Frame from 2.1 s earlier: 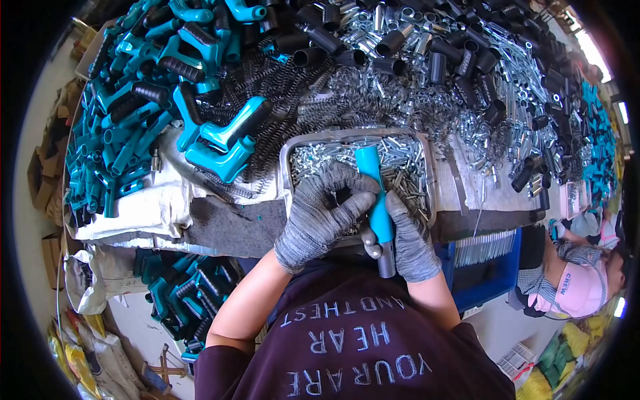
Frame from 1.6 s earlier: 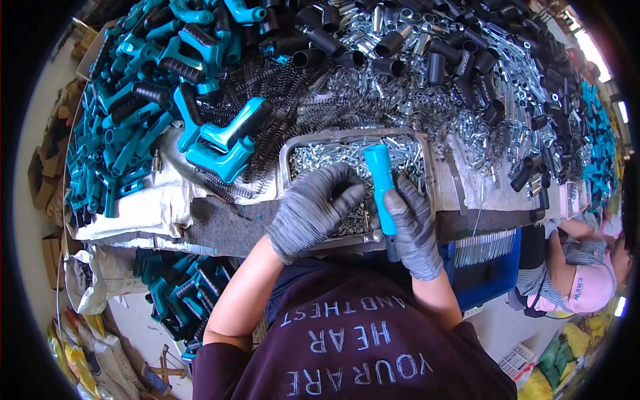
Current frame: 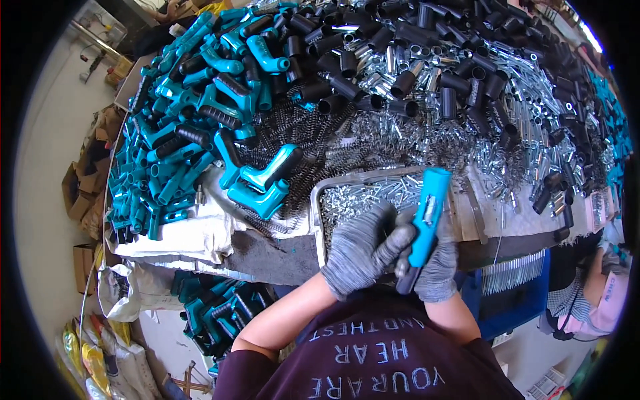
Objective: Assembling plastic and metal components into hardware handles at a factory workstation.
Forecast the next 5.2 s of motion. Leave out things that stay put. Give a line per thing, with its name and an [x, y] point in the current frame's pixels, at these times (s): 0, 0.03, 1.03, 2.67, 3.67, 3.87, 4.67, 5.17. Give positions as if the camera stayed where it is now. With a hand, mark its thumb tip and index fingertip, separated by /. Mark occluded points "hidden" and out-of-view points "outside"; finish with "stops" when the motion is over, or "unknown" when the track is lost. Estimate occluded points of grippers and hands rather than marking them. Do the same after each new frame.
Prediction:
teal barrel with black sleeve and metal tube: [425, 228] [433, 223] [458, 211] [416, 234] [390, 237] [381, 237] [393, 234] [387, 246]
teal pistol-grip handle with black grip: [268, 173] [268, 173] [268, 173] [268, 173] [268, 173] [268, 173] [283, 151] [299, 166]
black coil spring: hidden hidden hidden [297, 131] [348, 181] [358, 209] hidden hidden
left hand: [411, 233]/[396, 229] [413, 236]/[402, 224] [324, 113]/[324, 91] [320, 157]/[317, 147] [352, 185]/[358, 179] [365, 200]/[355, 195] [268, 124]/[260, 92] [290, 124]/[288, 85]
right hand: [449, 213]/[400, 214] [453, 213]/[409, 210] [479, 200]/[450, 193] [419, 222]/[402, 218] [385, 241]/[380, 228] [377, 248]/[379, 227] [386, 239]/[386, 222] [375, 260]/[378, 232]

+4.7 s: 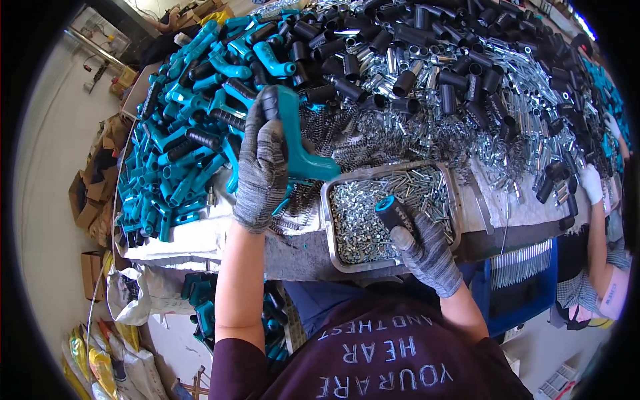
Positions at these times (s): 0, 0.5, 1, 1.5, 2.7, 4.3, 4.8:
teal barrel with black sleeve and metal tube: [400, 224] [395, 235] [389, 239] [388, 240] [382, 235] [370, 277] [420, 233]
teal pistol-grip handle with black grip: [294, 145] [310, 154] [303, 152] [308, 161] [336, 154] [305, 216] [381, 132]
left hand: [280, 122]/[270, 94] [301, 119]/[297, 86] [290, 119]/[282, 86] [295, 122]/[292, 96] [358, 157]/[322, 113] [312, 128]/[346, 134] [314, 136]/[315, 118]
right hand: [394, 228]/[393, 214] [384, 248]/[385, 223] [378, 251]/[383, 224] [377, 257]/[381, 228] [369, 245]/[378, 223] [373, 265]/[360, 264] [427, 211]/[386, 225]

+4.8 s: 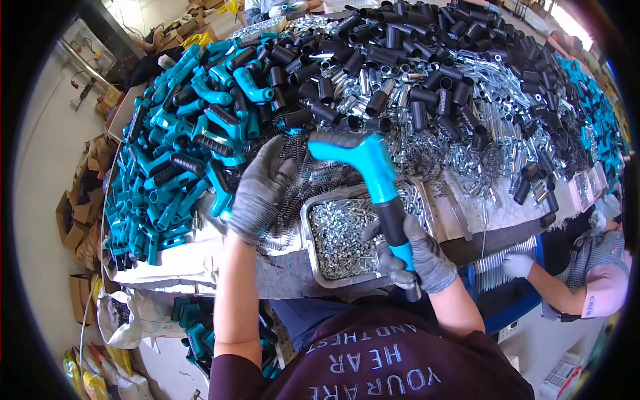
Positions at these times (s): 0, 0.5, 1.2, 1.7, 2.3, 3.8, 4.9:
teal barrel with black sleeve and metal tube: [399, 245] [379, 243] [463, 236] [472, 245] [440, 254] [451, 256] [406, 287]
teal pistol-grip handle with black grip: [358, 152] [348, 131] [534, 252] [537, 256] [509, 240] [513, 255] [352, 287]
short metal nozzle: hidden hidden hidden [345, 108] [364, 256] [374, 258] hidden
left hand: [295, 159]/[295, 141] [366, 136]/[367, 109] [353, 109]/[336, 102] [357, 118]/[349, 106] [359, 266]/[358, 248] [384, 291]/[374, 230] [362, 277]/[358, 262]
right hand: [403, 224]/[367, 239] [361, 252]/[355, 241] [447, 233]/[427, 216] [436, 244]/[432, 223] [399, 262]/[397, 244] [420, 260]/[410, 245] [405, 301]/[417, 293]

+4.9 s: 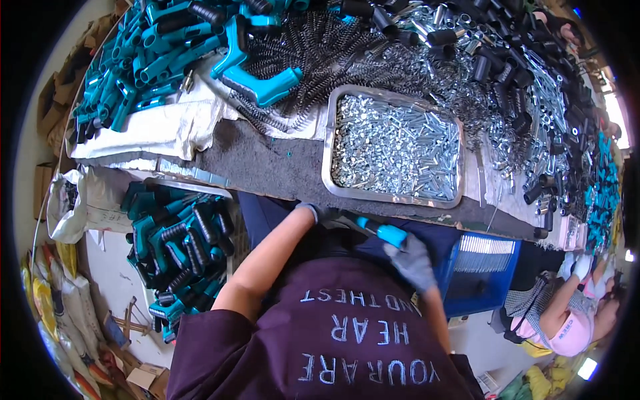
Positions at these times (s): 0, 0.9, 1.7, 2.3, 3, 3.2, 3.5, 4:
teal barrel with black sleeve and metal tube: [388, 233] hidden hidden hidden hidden hidden [269, 243] [139, 238]
teal pistol-grip handle with black grip: [330, 214] hidden hidden hidden hidden [333, 224] [224, 222] [134, 264]
left hand: [342, 207]/[341, 189] [404, 181]/[415, 175] [491, 240]/[498, 240] [421, 217]/[424, 210] [378, 239]/[375, 225] [356, 239]/[345, 222] [244, 234]/[243, 214] [146, 266]/[154, 275]

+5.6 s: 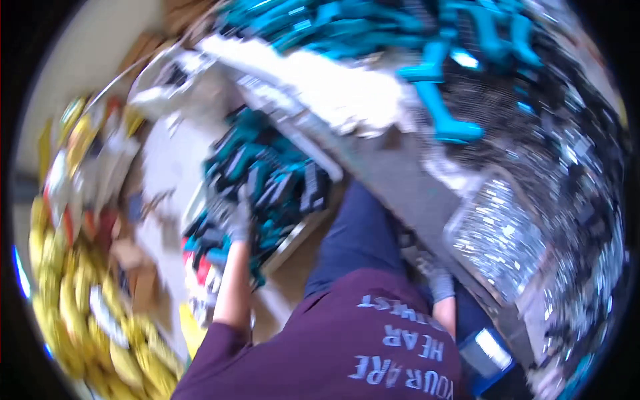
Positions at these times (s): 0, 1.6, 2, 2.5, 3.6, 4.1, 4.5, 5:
shiny metal tube: hidden [464, 225] [413, 198] [414, 200] [482, 245] [477, 222] [432, 183] [448, 200]
small metal insert sleeve: hidden hidden hidden [615, 241] [506, 245] [484, 233] [446, 177] [468, 201]
left hand: [244, 188]/[212, 181] [468, 218]/[489, 193] [429, 207]/[420, 196] [426, 206]/[415, 194] [486, 260]/[493, 237] [473, 231]/[494, 202] [429, 193]/[428, 183] [441, 208]/[444, 193]
right hand: [426, 263]/[420, 257] [500, 244]/[502, 199] [612, 247]/[619, 250] [608, 240]/[613, 242] [521, 258]/[504, 211] [488, 242]/[485, 231] [547, 206]/[555, 201] [521, 230]/[527, 213]

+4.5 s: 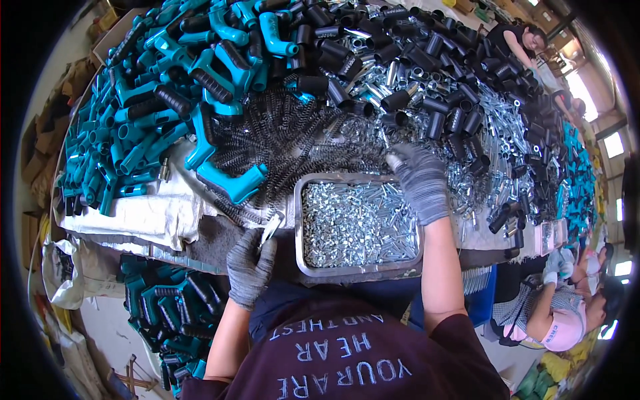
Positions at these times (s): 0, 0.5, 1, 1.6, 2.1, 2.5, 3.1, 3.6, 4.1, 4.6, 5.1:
shiny metal tube: [268, 233] [284, 241] [323, 265] [259, 231] [252, 220] [249, 216] [254, 219] [258, 222] [261, 219] [251, 217] [240, 210]
small metal insert sleeve: [276, 219] [301, 227] hidden hidden hidden hidden hidden hidden hidden hidden hidden
long thin metal rod: [460, 245] [460, 245] [460, 245] [460, 245] [460, 245] [460, 245] [458, 236] [463, 250] [481, 296] hidden hidden
left hand: [270, 243]/[266, 234] [281, 252]/[278, 237] [324, 284]/[318, 256] [265, 235]/[260, 237] [254, 227]/[251, 238] [251, 225]/[249, 232] unknown
right hand: [390, 159]/[398, 147] [367, 210]/[364, 190] [339, 274]/[333, 261] [474, 251]/[474, 249] [443, 296]/[448, 297] [473, 272]/[472, 272] [450, 240]/[455, 244] [464, 247]/[455, 247] [476, 299]/[481, 292] [441, 315]/[439, 319] [433, 315]/[442, 310]

